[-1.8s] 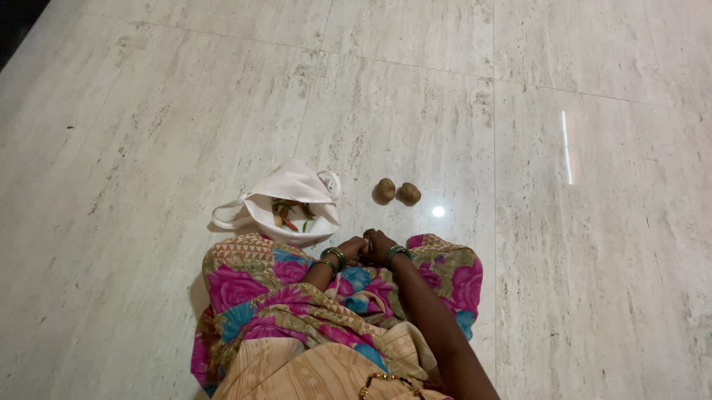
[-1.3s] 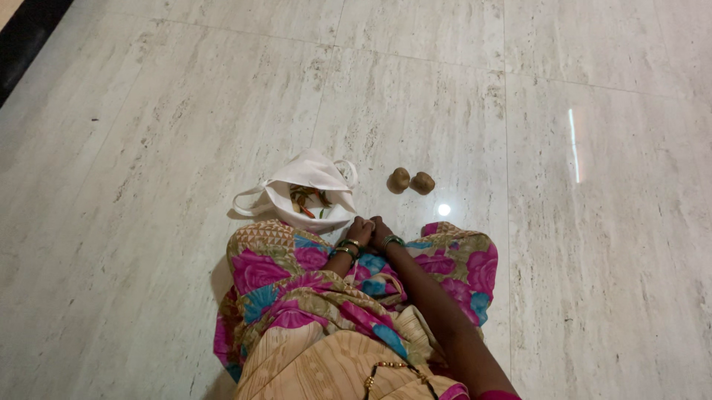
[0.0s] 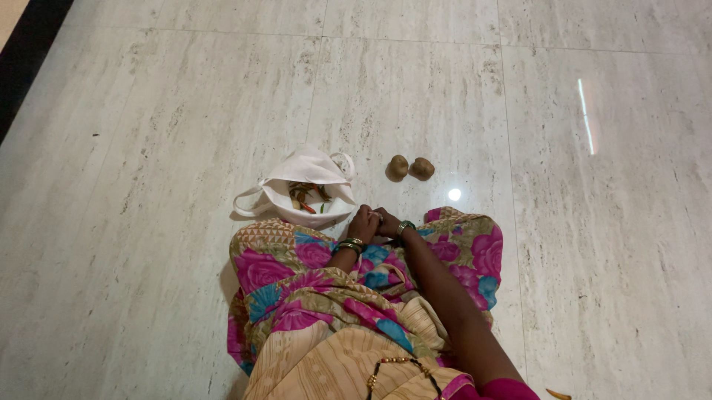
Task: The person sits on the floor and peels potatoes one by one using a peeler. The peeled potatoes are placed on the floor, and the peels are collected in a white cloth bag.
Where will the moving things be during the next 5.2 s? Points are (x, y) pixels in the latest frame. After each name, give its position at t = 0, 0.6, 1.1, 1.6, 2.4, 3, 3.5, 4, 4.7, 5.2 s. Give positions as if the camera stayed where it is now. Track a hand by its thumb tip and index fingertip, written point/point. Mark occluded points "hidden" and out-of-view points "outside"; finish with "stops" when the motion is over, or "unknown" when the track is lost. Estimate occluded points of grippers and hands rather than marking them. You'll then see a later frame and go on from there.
left hand: (377, 211)/(370, 208) (376, 209)/(369, 206) (375, 209)/(368, 205) (375, 209)/(367, 214) (374, 206)/(368, 223) (375, 211)/(367, 221) (376, 211)/(367, 214) (377, 209)/(369, 208) (373, 208)/(363, 218) (375, 209)/(366, 212)

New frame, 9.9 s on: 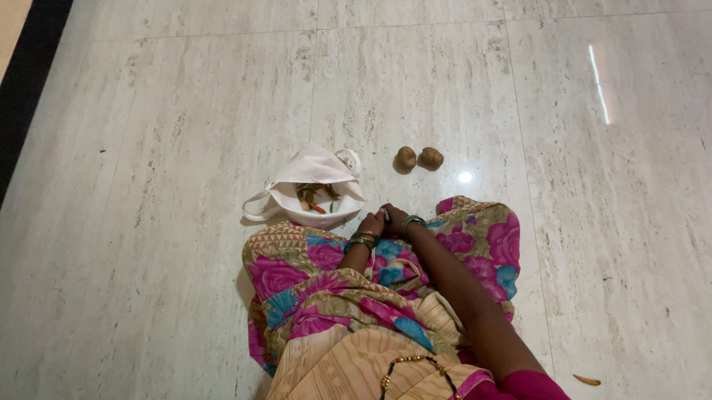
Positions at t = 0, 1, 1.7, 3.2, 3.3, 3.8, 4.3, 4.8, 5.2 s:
left hand: (386, 204)/(376, 213) (388, 207)/(380, 205) (386, 206)/(376, 212) (389, 201)/(378, 193) (386, 200)/(374, 204) (389, 206)/(379, 204) (391, 205)/(385, 200) (392, 203)/(383, 194) (389, 206)/(384, 190)
right hand: (374, 228)/(380, 204) (374, 224)/(381, 200) (373, 226)/(377, 202) (375, 217)/(381, 194) (374, 219)/(379, 195) (375, 218)/(381, 194) (376, 217)/(382, 195) (376, 214)/(384, 190) (373, 220)/(382, 193)

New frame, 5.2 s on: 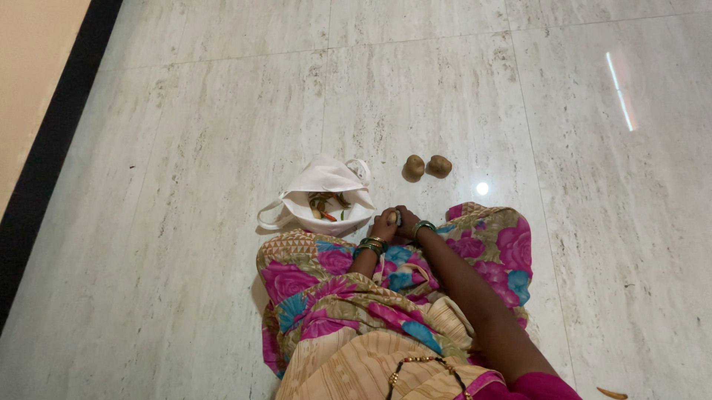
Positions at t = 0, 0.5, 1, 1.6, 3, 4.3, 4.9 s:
left hand: (399, 217)/(394, 201) (398, 211)/(385, 196) (402, 212)/(393, 204) (401, 209)/(391, 216) stops

